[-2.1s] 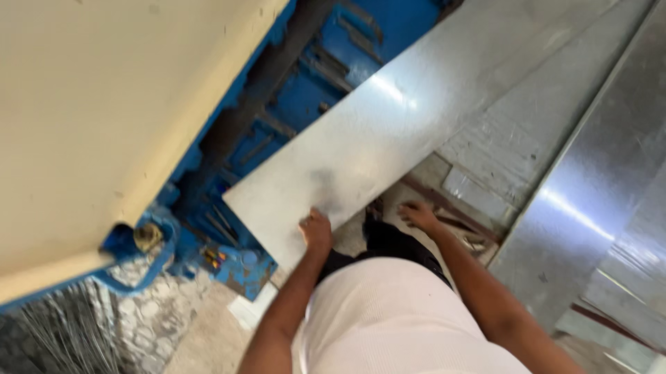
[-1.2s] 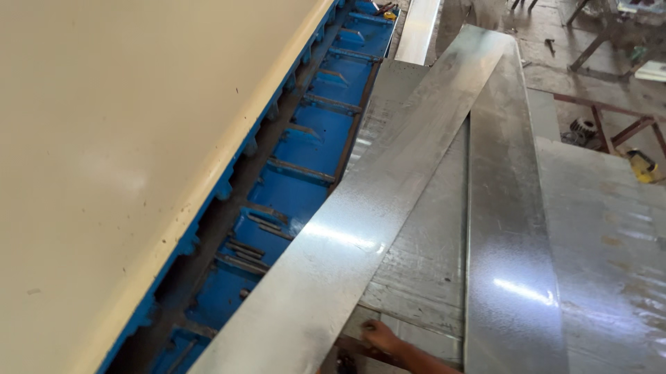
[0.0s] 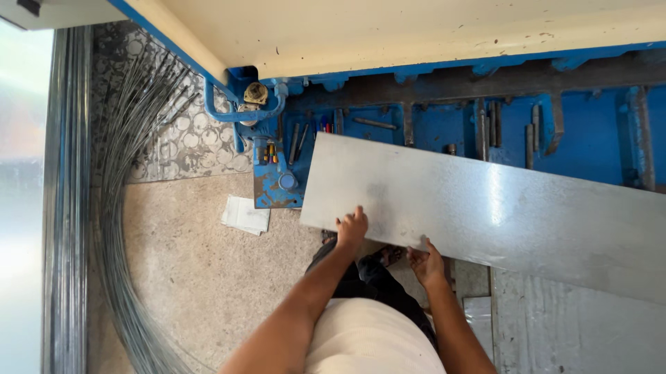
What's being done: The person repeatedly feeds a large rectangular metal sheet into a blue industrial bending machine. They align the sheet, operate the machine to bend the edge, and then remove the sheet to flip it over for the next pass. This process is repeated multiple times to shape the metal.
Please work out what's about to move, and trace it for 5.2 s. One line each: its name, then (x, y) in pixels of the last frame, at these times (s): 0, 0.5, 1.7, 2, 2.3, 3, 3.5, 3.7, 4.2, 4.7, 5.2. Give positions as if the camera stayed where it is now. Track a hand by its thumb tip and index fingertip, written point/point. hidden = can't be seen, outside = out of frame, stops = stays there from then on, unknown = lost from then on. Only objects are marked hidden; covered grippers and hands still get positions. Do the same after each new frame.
long galvanized metal sheet: (489, 213) (508, 221) (451, 148) (442, 143) (445, 145) (447, 145) (447, 141) (453, 142) (438, 130) (431, 130) (417, 129)
left hand: (360, 220)/(359, 214) (335, 231)/(317, 218) (338, 209)/(355, 189) (342, 212)/(354, 185) (343, 189)/(354, 175) (332, 189)/(348, 180) (331, 188)/(348, 178) (330, 179)/(350, 167) (329, 149)/(341, 142) (329, 155)/(340, 142) (360, 157)/(366, 136)
right hand: (427, 235)/(410, 243) (448, 267)/(460, 267) (444, 193)/(447, 195) (459, 182)/(465, 185) (449, 176)/(450, 176) (456, 175)/(456, 193) (447, 137)/(486, 115) (450, 130)/(491, 112) (427, 137)/(433, 131) (433, 138)/(435, 130) (425, 143)/(430, 130)

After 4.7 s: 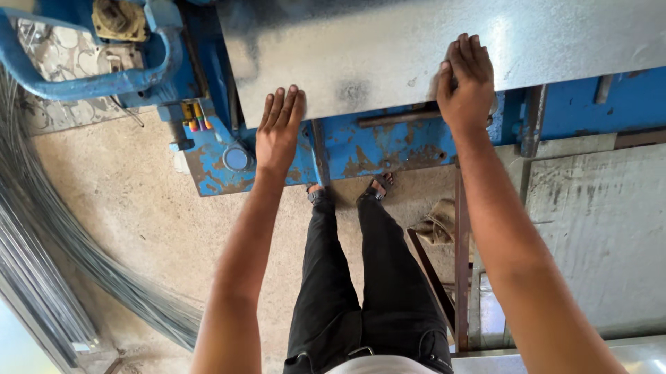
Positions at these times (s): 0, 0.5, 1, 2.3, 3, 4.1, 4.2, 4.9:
long galvanized metal sheet: (447, 50) (422, 52) (400, 53) (415, 47) (409, 48) (397, 26) (406, 22) outside
left hand: (287, 115)/(298, 92) (334, 112)/(337, 79) (326, 102)/(338, 78) (329, 93)/(337, 74) (331, 95)/(339, 77) (326, 95)/(336, 75) (327, 92)/(334, 74) (339, 71)/(350, 60)
right hand: (450, 62)/(453, 45) (436, 71)/(445, 46) (406, 79)/(444, 50) (395, 87)/(420, 68) (396, 86)/(421, 66) (394, 80)/(424, 62) (394, 80)/(426, 61) (407, 70)/(436, 54)

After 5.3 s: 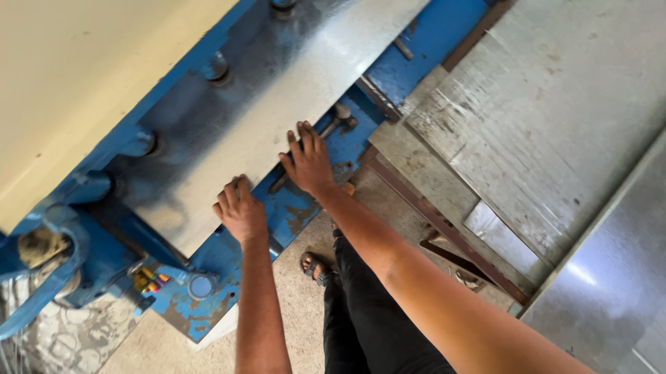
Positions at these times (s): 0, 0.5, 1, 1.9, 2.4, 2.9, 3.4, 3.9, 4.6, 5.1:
long galvanized metal sheet: (265, 109) (269, 95) (256, 103) (258, 103) (255, 105) (252, 105) (243, 111) (255, 114) (260, 107) (260, 106)
right hand: (281, 154)/(292, 130) (281, 159)/(290, 132) (277, 162)/(290, 126) (273, 158)/(295, 117) (269, 159)/(292, 113) (268, 160)/(288, 117) (267, 161)/(286, 119) (271, 160)/(292, 119) stops

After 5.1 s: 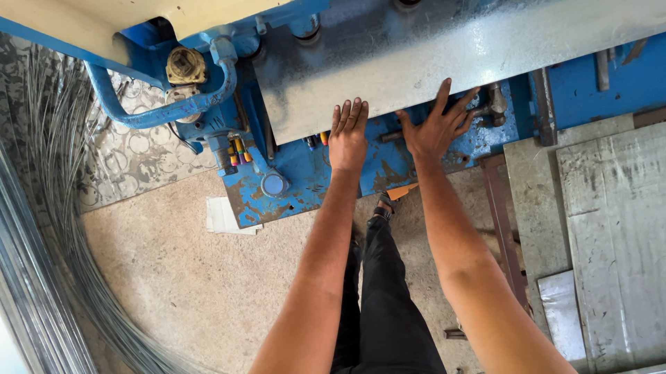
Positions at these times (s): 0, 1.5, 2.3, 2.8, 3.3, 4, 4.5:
long galvanized metal sheet: (447, 52) (612, 36) outside outside outside hidden hidden
long galvanized metal sheet with pen mark: hidden outside outside outside (534, 329) (538, 332) (525, 328)
left hand: (352, 126)/(364, 102) (349, 132)/(356, 117) (393, 216)/(395, 208) (405, 264)/(401, 257) (372, 331)/(370, 319) (386, 364)/(388, 343) (389, 360)/(390, 341)
right hand: (396, 107)/(450, 79) (434, 138)/(471, 135) (501, 249)/(486, 251) outside outside outside outside

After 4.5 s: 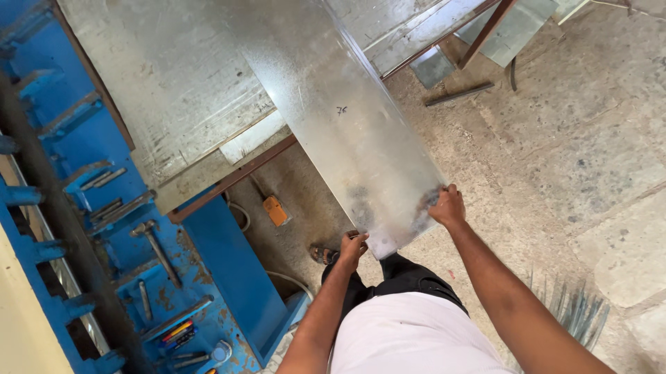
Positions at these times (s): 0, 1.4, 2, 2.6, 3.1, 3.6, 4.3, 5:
long galvanized metal sheet with pen mark: (328, 104) (272, 141) (224, 135) (190, 157) (202, 132) (234, 113) (237, 158) (223, 168)
left hand: (369, 230)/(361, 227) (264, 271)/(267, 274) (179, 278)/(189, 279) (228, 319)/(213, 314) (252, 275)/(234, 262) (265, 258)/(253, 248) (254, 272)/(237, 266) (248, 276)/(235, 274)
right hand: (433, 208)/(442, 191) (332, 252)/(354, 247) (269, 275)/(283, 270) (227, 280)/(238, 265) (255, 208)/(267, 205) (250, 187)/(259, 191) (240, 184)/(250, 193) (237, 201)/(240, 209)

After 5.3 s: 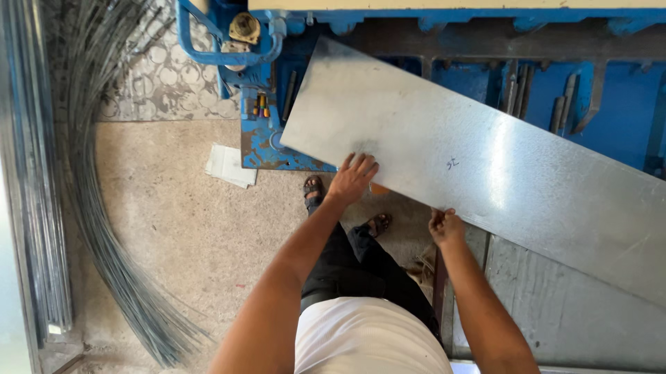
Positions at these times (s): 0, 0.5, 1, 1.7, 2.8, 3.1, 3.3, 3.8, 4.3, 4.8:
long galvanized metal sheet with pen mark: (479, 166) (493, 143) (489, 112) (462, 91) (459, 99) (433, 88) (432, 89) (434, 87) (437, 74) (446, 71)
left hand: (365, 183)/(377, 164) (348, 161)/(334, 140) (327, 135)/(304, 145) (334, 118)/(315, 121) (335, 98)/(309, 94) (331, 70)/(309, 72) stops
right hand: (449, 207)/(445, 210) (490, 193)/(482, 199) (471, 173)/(476, 173) (422, 143)/(441, 135) (468, 84)/(492, 83) (444, 94)/(454, 84) (444, 93)/(456, 86) (444, 95)/(457, 84) (436, 108)/(452, 90) (435, 105)/(451, 88)

